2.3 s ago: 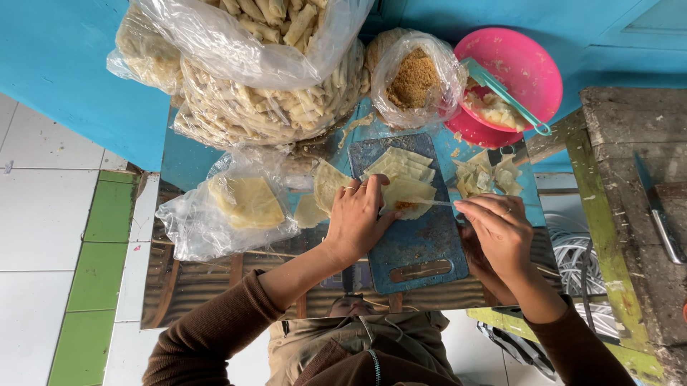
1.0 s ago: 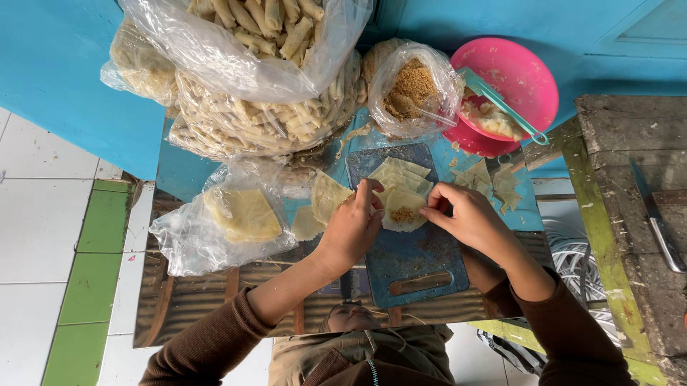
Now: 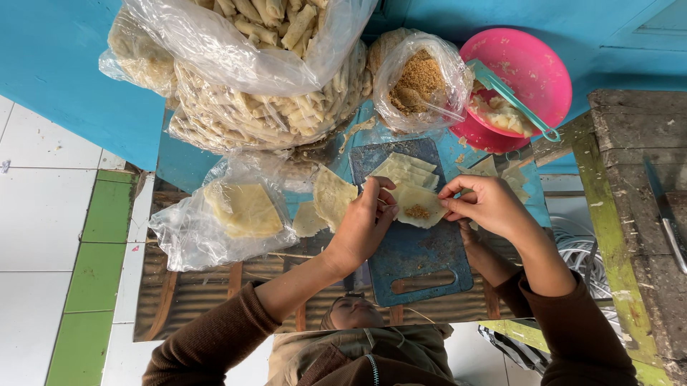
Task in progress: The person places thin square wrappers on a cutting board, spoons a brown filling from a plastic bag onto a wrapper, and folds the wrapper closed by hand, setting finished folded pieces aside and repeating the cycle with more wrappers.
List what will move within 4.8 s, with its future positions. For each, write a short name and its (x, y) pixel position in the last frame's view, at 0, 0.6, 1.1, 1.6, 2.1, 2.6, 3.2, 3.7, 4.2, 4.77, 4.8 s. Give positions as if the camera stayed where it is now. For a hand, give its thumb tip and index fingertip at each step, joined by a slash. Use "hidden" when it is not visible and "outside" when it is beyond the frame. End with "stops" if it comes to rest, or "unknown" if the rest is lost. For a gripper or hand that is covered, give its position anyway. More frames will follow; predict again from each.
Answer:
thin square wrapper: (418, 206) (408, 250) (407, 251) (403, 247) (401, 244) (400, 243) (402, 243) (403, 242) (397, 236) stops
left hand: (395, 208)/(389, 189) (385, 246)/(387, 222) (394, 273)/(398, 234) (387, 274)/(398, 243) (386, 272)/(399, 260) (399, 264)/(389, 235) (399, 265)/(395, 256) (393, 248)/(390, 244) (394, 238)/(388, 231) (393, 230)/(385, 218) (392, 225)/(385, 213)
right hand: (446, 203)/(442, 200) (431, 249)/(431, 242) (422, 254)/(425, 232) (414, 272)/(408, 251) (414, 285)/(413, 253) (413, 255)/(411, 236) (415, 264)/(412, 252) (410, 254)/(409, 245) (408, 240)/(410, 233) (414, 239)/(406, 227) (417, 242)/(406, 227)

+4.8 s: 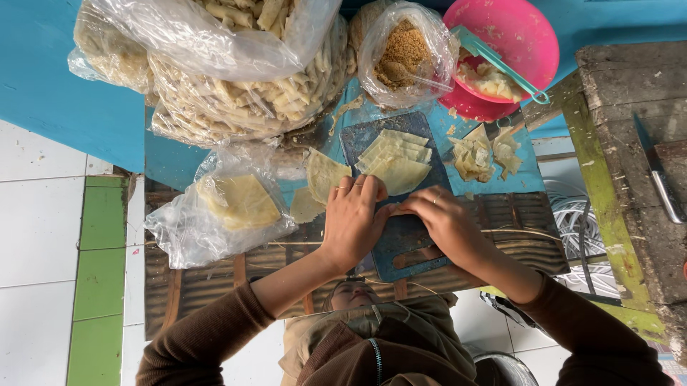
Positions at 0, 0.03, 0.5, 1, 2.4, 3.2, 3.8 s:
clear plastic spoon: (422, 79) (422, 79) (422, 79) hidden (420, 72) (433, 128) (415, 175)
thin square wrapper: (394, 209) (394, 208) (403, 190) hidden hidden hidden hidden
left hand: (390, 206)/(381, 196) (388, 202)/(380, 190) (374, 171)/(365, 164) (378, 174)/(366, 167) (375, 177)/(370, 171) (386, 187)/(374, 158) (401, 189)/(371, 156)
right hand: (411, 214)/(402, 203) (415, 216)/(402, 202) (412, 194)/(403, 174) outside (425, 73)/(427, 65) (459, 138)/(453, 125) (442, 177)/(437, 165)

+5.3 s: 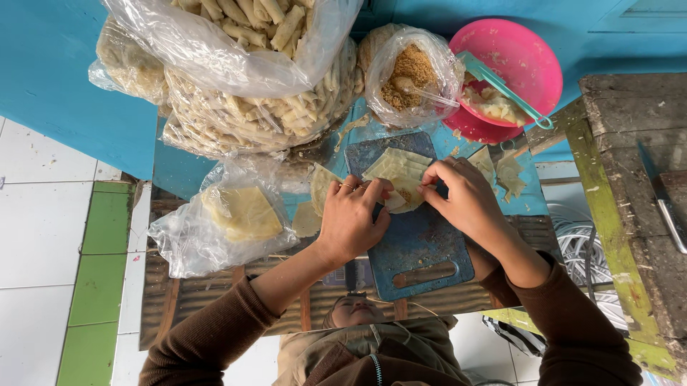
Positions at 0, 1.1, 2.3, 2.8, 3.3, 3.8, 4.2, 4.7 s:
thin square wrapper: (404, 194) (398, 197) (387, 191) (394, 191) (396, 187) (393, 181) (392, 174) (393, 166)
left hand: (384, 210)/(388, 189) (384, 213)/(388, 201) (387, 197)/(376, 186) (388, 194)/(385, 188) (389, 186)/(379, 181) (389, 180)/(376, 176) (382, 175)/(381, 171) (388, 173)/(373, 157)
right hand: (421, 190)/(431, 183) (404, 200)/(406, 181) (392, 190)/(398, 174) (403, 190)/(405, 181) (403, 185)/(403, 179) (403, 177)/(405, 171) (405, 176)/(402, 169) (410, 165)/(400, 157)

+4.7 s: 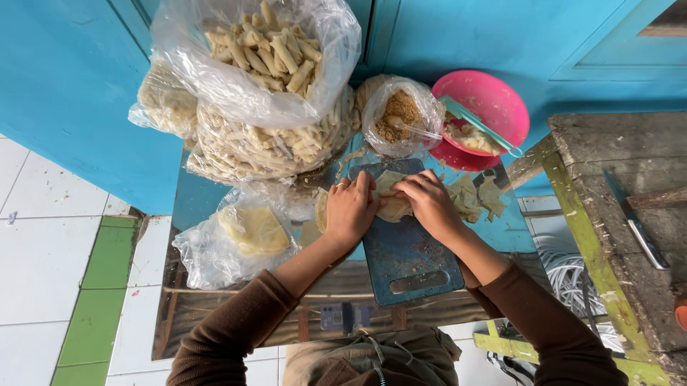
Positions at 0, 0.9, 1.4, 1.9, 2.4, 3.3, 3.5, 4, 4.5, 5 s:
thin square wrapper: (388, 195) (425, 206) (416, 200) (398, 209) (387, 221) outside hidden hidden hidden hidden
thin square wrapper: hidden hidden hidden hidden hidden (390, 199) (390, 199) (390, 199) (387, 196) (432, 165)
left hand: (384, 202)/(370, 187) (423, 219)/(428, 187) (416, 214)/(413, 196) (390, 215)/(381, 195) (390, 228)/(378, 211) (410, 187)/(392, 160) (382, 184)/(372, 172) (366, 198)/(364, 194) (367, 198)/(360, 193) (367, 189)/(363, 184)
right hand: (403, 194)/(394, 187) (441, 209)/(429, 202) (434, 214)/(429, 193) (411, 225)/(418, 196) (404, 231)/(417, 212) (359, 19)/outside (372, 62)/(384, 34) (388, 219)/(389, 210) (383, 218)/(385, 212) (442, 155)/(438, 150)

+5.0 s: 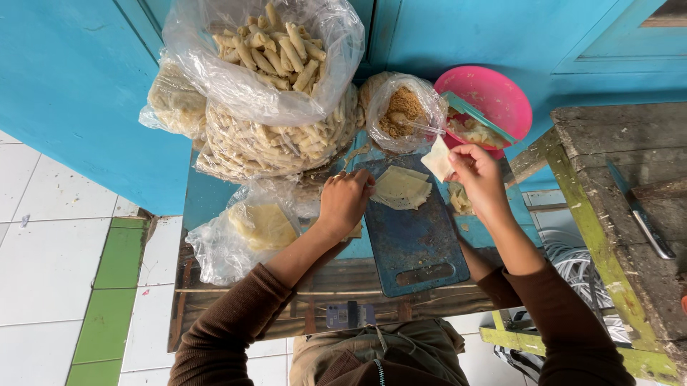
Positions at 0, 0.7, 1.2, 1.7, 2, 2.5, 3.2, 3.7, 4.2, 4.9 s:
clear plastic spoon: (419, 124) (419, 124) (419, 124) (419, 124) (419, 124) (417, 125) (418, 127) (418, 126) (426, 201) (415, 247)
thin square wrapper: (438, 160) (398, 235) stops
left hand: (373, 186)/(370, 181) (391, 242)/(380, 234) (381, 243)/(376, 229) (381, 244)/(376, 230) (381, 244)/(377, 231) (389, 248)/(382, 230) (388, 251)/(380, 233) (388, 250)/(381, 233) (395, 255)/(382, 231) (392, 258)/(380, 229)
right hand: (447, 150)/(444, 146) (449, 200)/(444, 193) (443, 227)/(416, 216) (438, 230)/(408, 220) (441, 235)/(415, 223) (427, 134)/(433, 119) (421, 132)/(421, 129) (427, 126)/(426, 122) (459, 212)/(450, 207) (435, 290)/(446, 251)

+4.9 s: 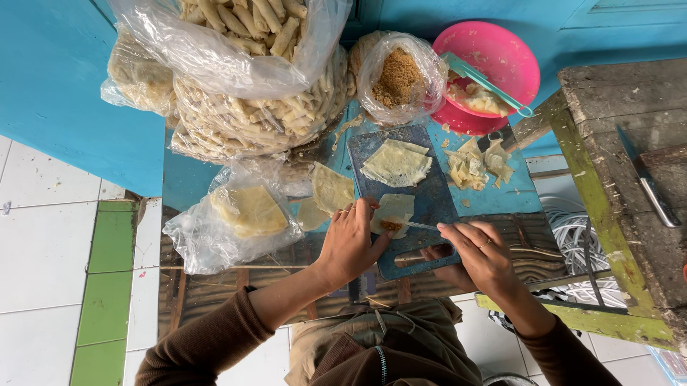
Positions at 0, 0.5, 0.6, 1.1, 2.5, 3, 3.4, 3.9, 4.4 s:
clear plastic spoon: (413, 224) (423, 98) (416, 82) (413, 99) stops
left hand: (389, 234)/(376, 205) (389, 238)/(379, 209) (389, 240)/(379, 210) (382, 239)/(384, 233) (384, 236)/(386, 233) (386, 235)/(387, 231) (384, 233)/(388, 227) (387, 227)/(389, 220) (385, 224)/(384, 220)
right hand: (434, 266)/(445, 226) (452, 110)/(452, 100) (432, 88)/(436, 76) (425, 223)/(427, 215) (410, 223)/(401, 208) (420, 205)/(412, 189) (419, 217)/(414, 199) (412, 223)/(412, 203) (408, 241)/(407, 212)

